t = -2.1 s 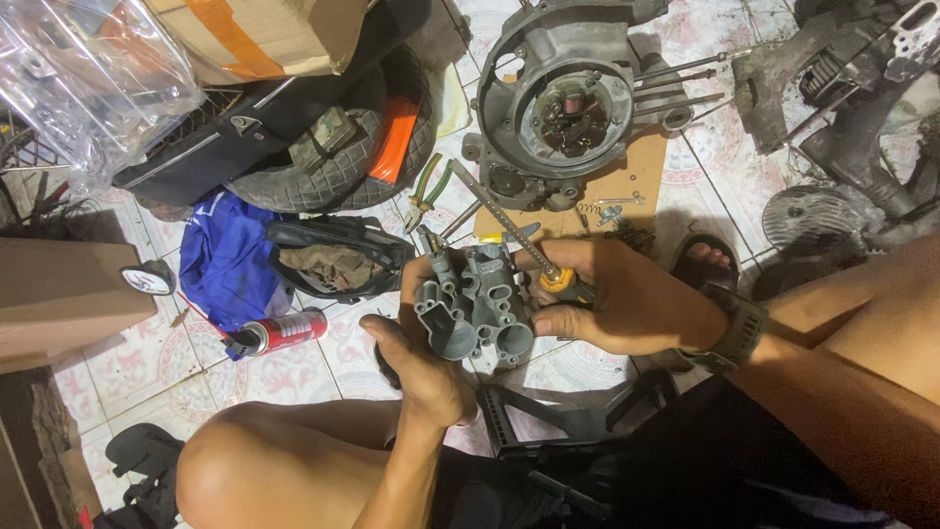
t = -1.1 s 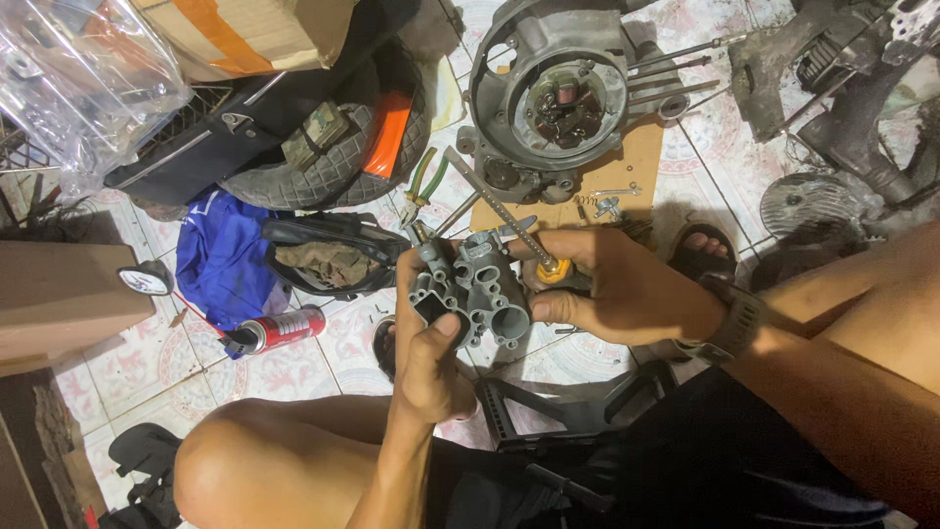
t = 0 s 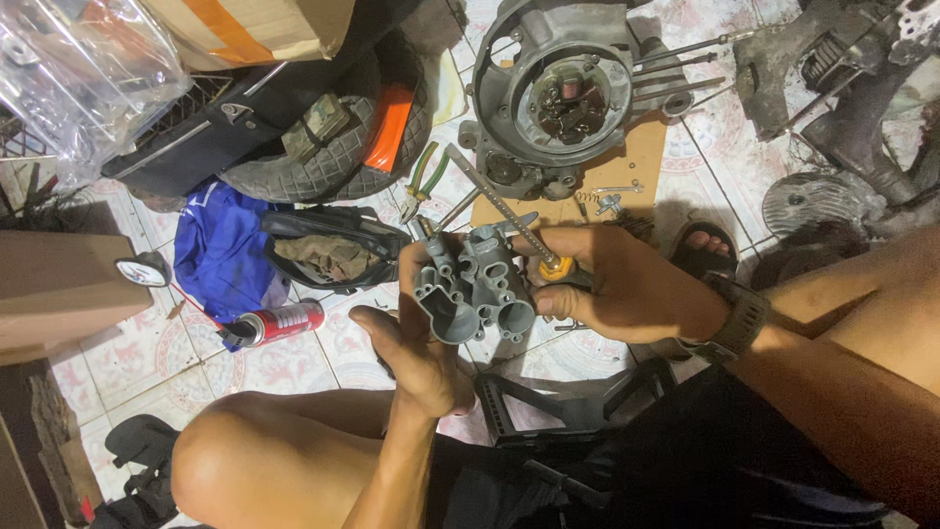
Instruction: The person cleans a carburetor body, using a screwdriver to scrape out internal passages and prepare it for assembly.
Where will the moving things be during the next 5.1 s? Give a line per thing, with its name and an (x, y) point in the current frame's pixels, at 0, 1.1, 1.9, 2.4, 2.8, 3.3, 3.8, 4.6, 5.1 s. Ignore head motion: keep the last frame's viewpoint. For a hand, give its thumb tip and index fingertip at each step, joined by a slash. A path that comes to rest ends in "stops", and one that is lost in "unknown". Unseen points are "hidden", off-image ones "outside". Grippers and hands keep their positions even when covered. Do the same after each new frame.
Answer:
yellow-handled flathead screwdriver: (527, 237) (527, 236) (525, 239) (527, 238) (528, 245) (528, 249) (533, 261) (530, 254) (531, 238)
left hand: (352, 328)/(458, 257) (349, 331)/(468, 247) (350, 323)/(460, 253) (355, 323)/(455, 255) (384, 302)/(449, 251) (391, 303)/(448, 252) (390, 309)/(463, 254) (384, 306)/(446, 251) (365, 307)/(445, 247)
right hand: (522, 304)/(515, 286) (526, 300)/(512, 281) (525, 300)/(510, 280) (522, 303)/(507, 278) (519, 313)/(524, 295) stops

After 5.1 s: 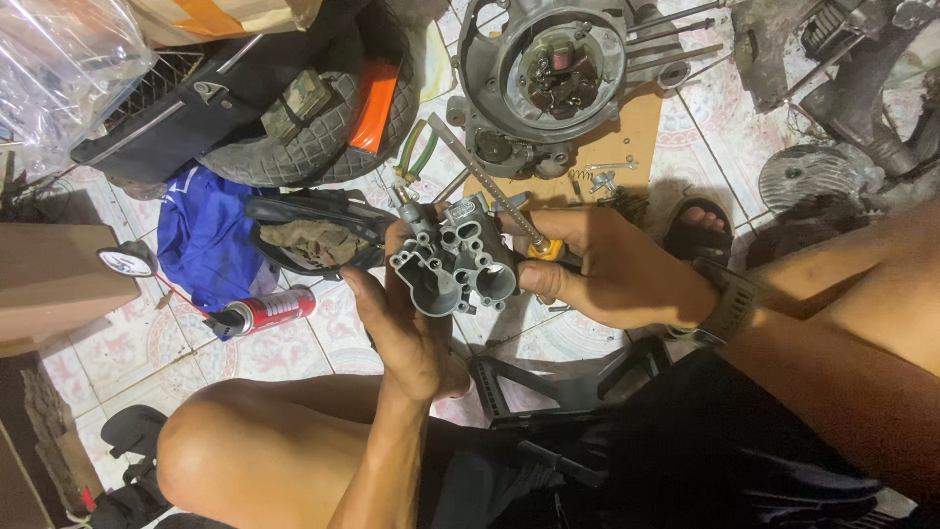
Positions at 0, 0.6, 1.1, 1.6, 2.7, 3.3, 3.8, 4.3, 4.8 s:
gray metal carburetor body: (452, 259) (454, 253) (470, 247) (480, 244) (445, 274) (463, 262) (464, 248) (462, 278) (473, 280)
yellow-handled flathead screwdriver: (517, 216) (521, 211) (514, 206) (521, 206) (532, 195) (544, 210) (534, 253) (541, 265) (546, 282)
left hand: (344, 294)/(429, 228) (347, 284)/(436, 203) (400, 236)/(479, 232) (398, 230)/(499, 227) (376, 230)/(471, 262) (385, 229)/(490, 226) (391, 231)/(479, 222) (394, 245)/(462, 242) (410, 241)/(469, 244)
right hand: (504, 268)/(511, 283) (516, 265)/(524, 296) (518, 235)/(537, 297) (521, 228)/(553, 301) (506, 261)/(504, 253) (506, 294)/(501, 231) (508, 306)/(496, 205) (506, 314)/(490, 240) (517, 321)/(497, 248)

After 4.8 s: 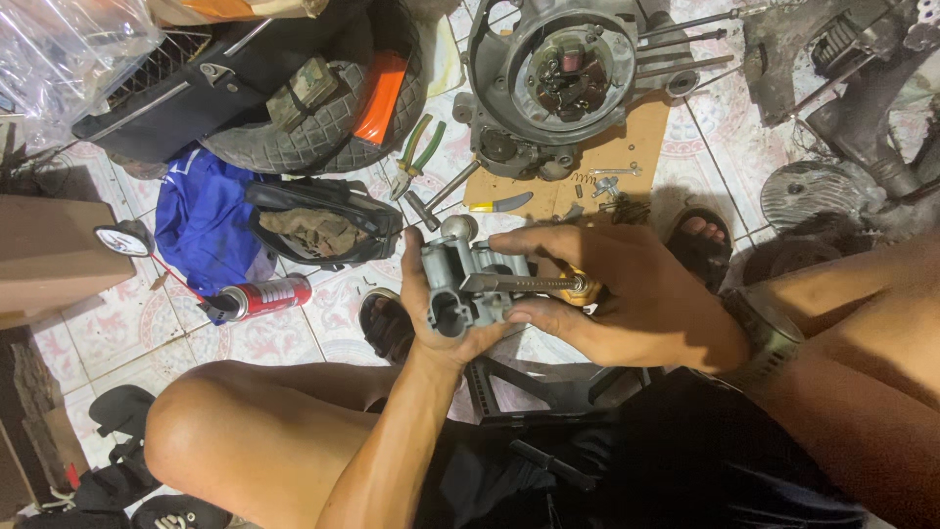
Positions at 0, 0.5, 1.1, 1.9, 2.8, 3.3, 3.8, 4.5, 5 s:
gray metal carburetor body: (473, 279) (474, 258) (483, 257) (491, 245) stops
yellow-handled flathead screwdriver: (546, 285) (543, 263) (549, 234) (562, 194) (558, 183) (559, 184) (558, 186) (560, 195) (559, 196)
left hand: (412, 236)/(470, 242) (438, 245)/(513, 241) (439, 248)/(516, 244) (442, 236)/(528, 226) (441, 241)/(527, 226) (442, 243)/(529, 228) (443, 240)/(531, 222) (447, 241)/(525, 219) (444, 240)/(531, 225)
right hand: (515, 323)/(500, 248) (515, 290)/(505, 226) (527, 263)/(525, 250) (534, 226)/(529, 208) (540, 229)/(605, 244) (538, 226)/(607, 244) (539, 225)/(601, 247) (537, 226)/(601, 247) (537, 228)/(594, 249)

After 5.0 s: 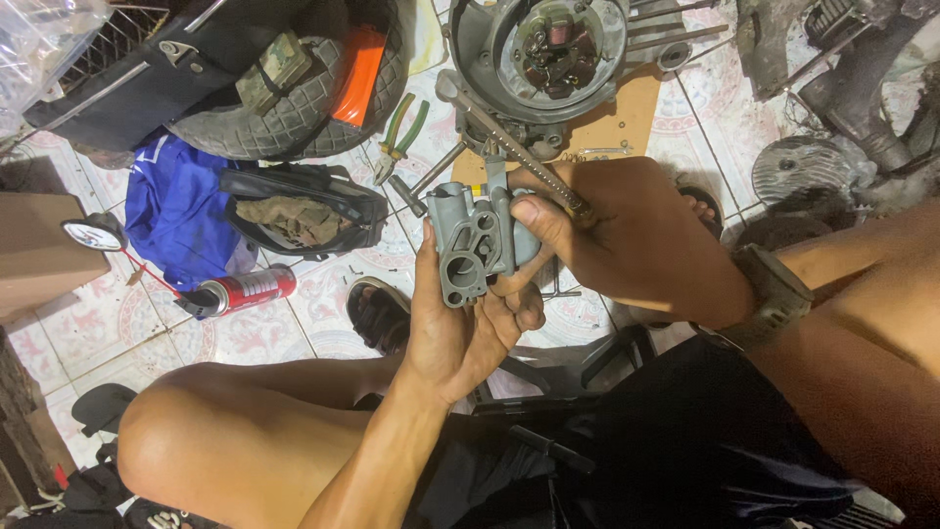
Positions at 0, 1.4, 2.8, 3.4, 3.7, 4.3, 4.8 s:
gray metal carburetor body: (476, 238) (467, 268) (472, 246) (475, 239) stops
yellow-handled flathead screwdriver: (551, 182) (600, 162) (591, 158) (582, 154) (580, 151) stops
left hand: (428, 232)/(520, 213) (403, 274)/(517, 242) (413, 255)/(502, 248) (415, 243)/(509, 256) (419, 239)/(504, 242) (420, 241)/(515, 230) (422, 240)/(518, 229)
right hand: (527, 218)/(588, 239) (543, 240)/(520, 222) (549, 216)/(514, 203) (549, 207)/(514, 195) stops

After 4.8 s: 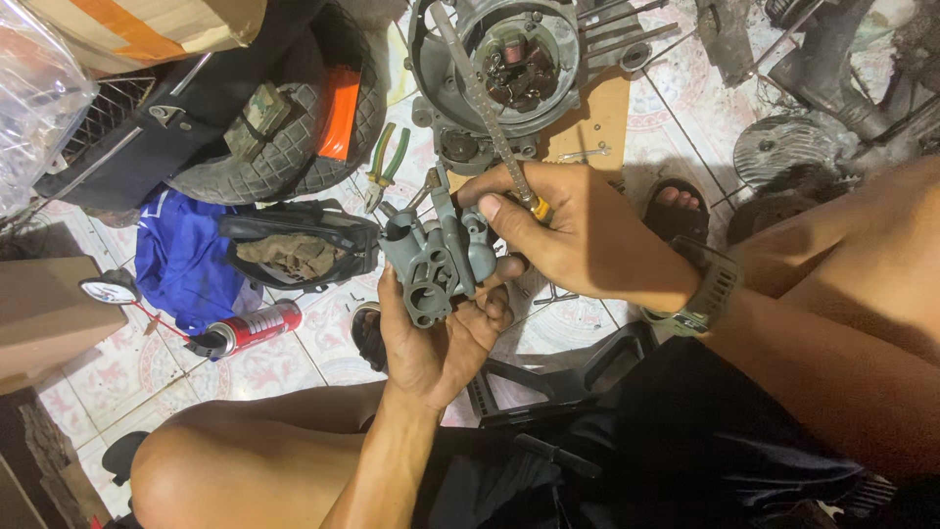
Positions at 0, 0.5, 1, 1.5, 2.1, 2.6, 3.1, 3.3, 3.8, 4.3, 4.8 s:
gray metal carburetor body: (436, 254) (438, 251) (446, 247) (445, 249) (433, 270) (441, 261) (434, 250) (434, 251) (441, 258) (410, 244) (428, 230)
yellow-handled flathead screwdriver: (511, 165) (511, 159) (510, 152) (507, 153) (504, 199) (506, 187) (507, 168) (504, 169) (497, 175) (494, 157) (541, 149)
left hand: (389, 264)/(479, 243) (391, 262)/(485, 249) (396, 257)/(492, 231) (400, 258)/(489, 243) (392, 294)/(451, 256) (432, 307)/(418, 201) (459, 291)/(378, 213) (458, 291)/(374, 212) (468, 301)/(388, 215) (443, 274)/(353, 211) (452, 251)/(392, 215)
right hand: (487, 215)/(464, 211) (485, 210)/(463, 210) (492, 199)/(471, 205) (488, 202)/(470, 199) (480, 236)/(441, 214) (493, 232)/(449, 198) (480, 222)/(459, 212) (477, 220)/(459, 216) (478, 226)/(463, 233) (488, 211)/(486, 212) (553, 199)/(542, 192)

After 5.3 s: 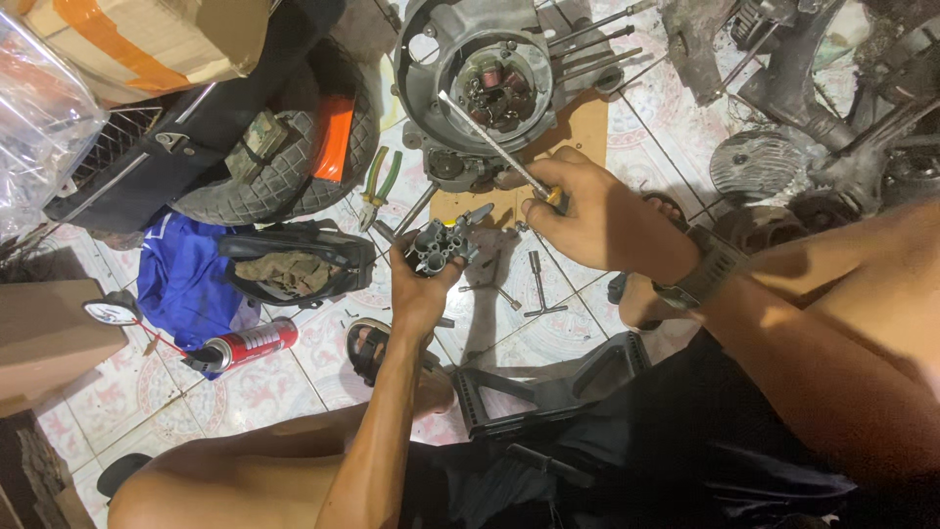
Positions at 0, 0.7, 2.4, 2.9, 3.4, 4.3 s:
gray metal carburetor body: (438, 245) (421, 249) hidden outside outside outside
yellow-handled flathead screwdriver: (523, 172) (495, 190) hidden hidden hidden outside
left hand: (458, 268)/(414, 242) (446, 273)/(393, 237) unknown
right hand: (533, 215)/(522, 199) (516, 236)/(505, 215) (276, 312)/(309, 331) unknown

